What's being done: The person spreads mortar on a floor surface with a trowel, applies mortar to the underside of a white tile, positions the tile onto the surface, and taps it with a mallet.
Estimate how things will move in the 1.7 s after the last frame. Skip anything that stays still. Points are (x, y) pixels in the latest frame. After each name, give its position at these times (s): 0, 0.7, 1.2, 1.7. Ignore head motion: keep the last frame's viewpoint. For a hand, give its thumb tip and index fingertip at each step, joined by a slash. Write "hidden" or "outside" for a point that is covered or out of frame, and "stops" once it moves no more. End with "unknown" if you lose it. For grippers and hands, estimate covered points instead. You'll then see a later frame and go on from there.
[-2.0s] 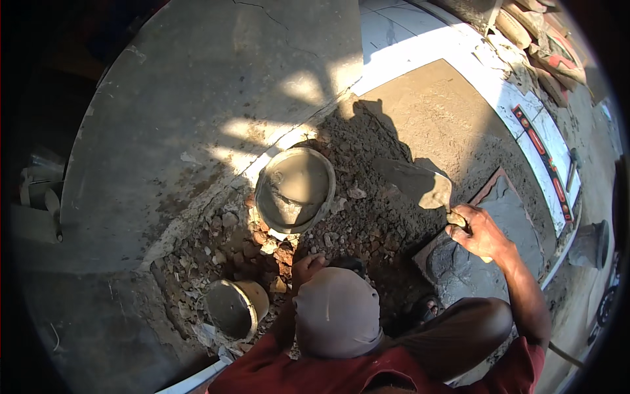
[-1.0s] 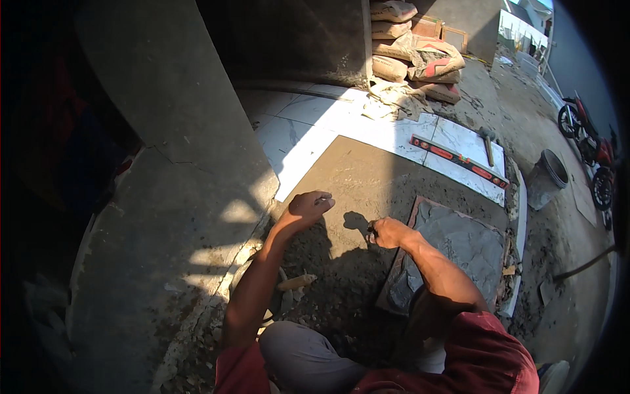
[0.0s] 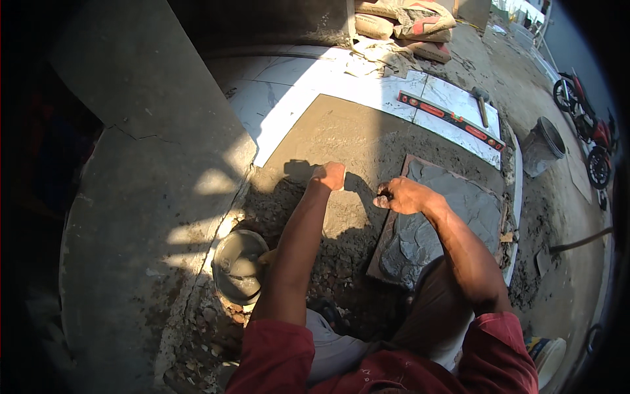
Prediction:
steel trowel with wooden handle: (252, 264) (252, 264) (192, 283) (199, 263)
left hand: (341, 185)/(336, 176) (308, 186)/(313, 179) (358, 133)/(351, 126) (413, 133)/(406, 120)
right hand: (375, 199)/(388, 197) (379, 199)/(389, 197) (267, 262)/(268, 253) (300, 262)/(300, 251)

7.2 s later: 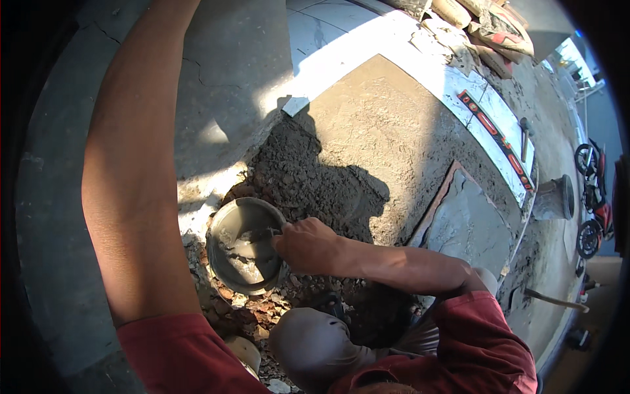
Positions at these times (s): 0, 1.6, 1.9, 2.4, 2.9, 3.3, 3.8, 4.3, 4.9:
steel trowel with wooden handle: (250, 246) (279, 247) stops
large white marble-pattern tile: (467, 227) (467, 227) (467, 227) (462, 256) (463, 256) (461, 254) (460, 250) (458, 251) (465, 256)
right hand: (293, 251)/(288, 247) (485, 322)/(484, 319) (471, 326)/(467, 324) (471, 320)/(467, 317) (472, 318)/(467, 315) (473, 317)/(468, 314) (475, 315)/(469, 316) (477, 313)/(472, 316) (488, 317)/(480, 320)

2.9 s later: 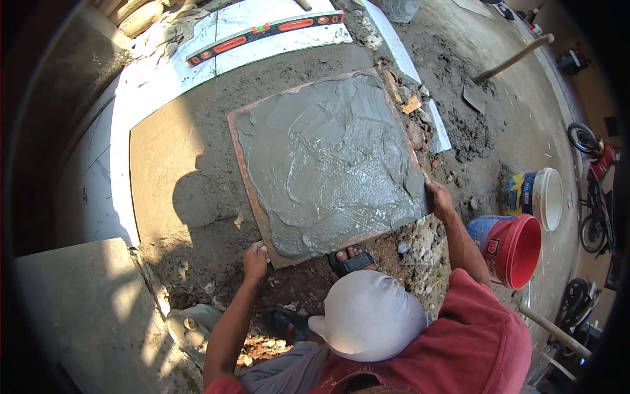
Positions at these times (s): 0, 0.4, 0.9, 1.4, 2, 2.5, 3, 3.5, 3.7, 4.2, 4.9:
large white marble-pattern tile: (328, 163) (325, 164) (322, 159) (322, 163) (319, 168) (322, 158) (308, 107) (281, 77) (289, 66) (286, 73) (229, 138)
left hand: (264, 247)/(266, 242) (267, 244)/(269, 241) (271, 235)/(274, 236) (271, 233)/(273, 232) (262, 234)/(266, 236) (223, 223)/(221, 211) (162, 158)/(162, 164) (144, 139)/(152, 138) (174, 131)/(176, 128) (191, 122)/(187, 121) (143, 153)/(146, 158)
right hand: (428, 181)/(421, 183) (429, 179)/(421, 181) (429, 174)/(425, 180) (429, 171)/(428, 178) (435, 171)/(433, 179) (457, 141)/(453, 134) (454, 79)/(453, 70) (430, 58)/(424, 51) (430, 52)/(427, 40) (433, 50)/(428, 41) (317, 56)/(322, 64)

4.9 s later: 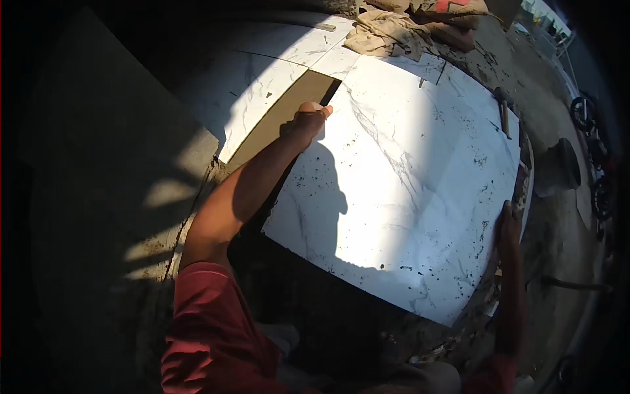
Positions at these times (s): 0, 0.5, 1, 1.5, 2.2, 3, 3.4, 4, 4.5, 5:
large white marble-pattern tile: (399, 182) (362, 180) (360, 181) (358, 178) (363, 179) (365, 184) (363, 181) (366, 181) stops
left hand: (328, 109)/(322, 113) (287, 111)/(280, 113) (282, 111)/(278, 117) (281, 108)/(277, 108) (286, 104)/(279, 109) (280, 259)/(281, 220) (277, 257)/(281, 221) (321, 201)/(311, 163) (341, 150)/(340, 125) (339, 149)/(339, 125)
right hand: (505, 201)/(498, 205) (460, 190)/(453, 202) (454, 191)/(450, 200) (449, 191)/(447, 199) (447, 191)/(447, 201) (434, 207)/(451, 186) (437, 206)/(451, 185) (436, 205)/(449, 184) (443, 210)/(454, 190) (443, 210)/(454, 191)

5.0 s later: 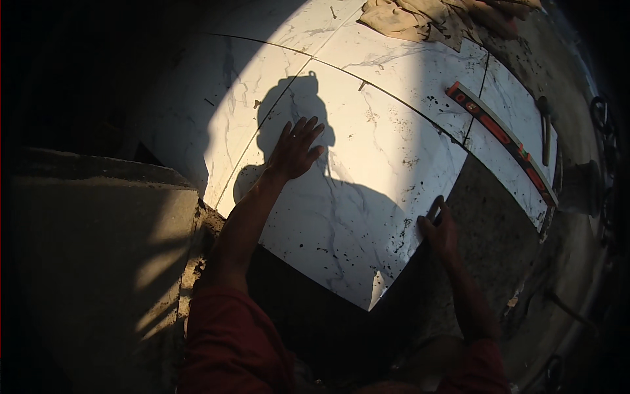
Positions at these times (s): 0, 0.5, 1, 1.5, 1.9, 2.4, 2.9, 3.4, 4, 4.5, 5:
large white marble-pattern tile: (349, 177) (350, 180) (352, 183) (348, 176) (345, 179) (348, 180) (353, 177) (357, 165) stops
left hand: (321, 149)/(322, 126) (320, 148)/(322, 125) (321, 148)/(321, 125) (321, 189)/(314, 166) (299, 223)/(296, 201) (290, 225)/(290, 202) (288, 216)/(287, 193) (315, 244)/(327, 201) (321, 237)/(330, 201) (413, 207)/(420, 167) (334, 308)/(329, 277)
right hand: (424, 220)/(444, 200) (424, 219)/(443, 200) (422, 217)/(442, 196) (424, 210)/(443, 191) (402, 253)/(421, 236) (398, 257)/(417, 240) (410, 261)/(416, 249) (436, 355)/(439, 344) (435, 373)/(438, 366) (501, 315)/(504, 309) outside/(451, 390)

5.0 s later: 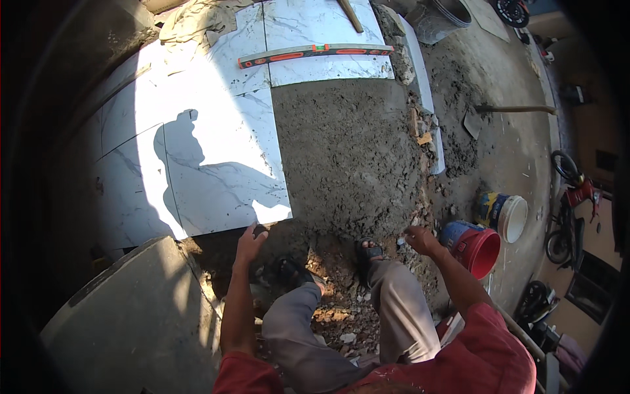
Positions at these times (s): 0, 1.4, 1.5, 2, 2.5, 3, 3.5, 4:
rubber mallet with wooden handle: (348, 12) (355, 6) (353, 1) (245, 7) (159, 120) (178, 112) (200, 102) (155, 139)
left hand: (264, 235)/(253, 223) (253, 159)/(222, 160) (253, 159)/(222, 159) (256, 155)/(229, 163) (254, 160)/(224, 153) (256, 166)/(227, 157) (254, 161)/(225, 154) (238, 149)/(227, 148)
right hand: (406, 238)/(406, 232) (363, 17)/(368, 15) (364, 10)/(369, 12) (247, 11)/(247, 16) (163, 130)/(154, 126) (186, 126)/(175, 126) (203, 120)/(190, 118) (154, 164)/(150, 162)

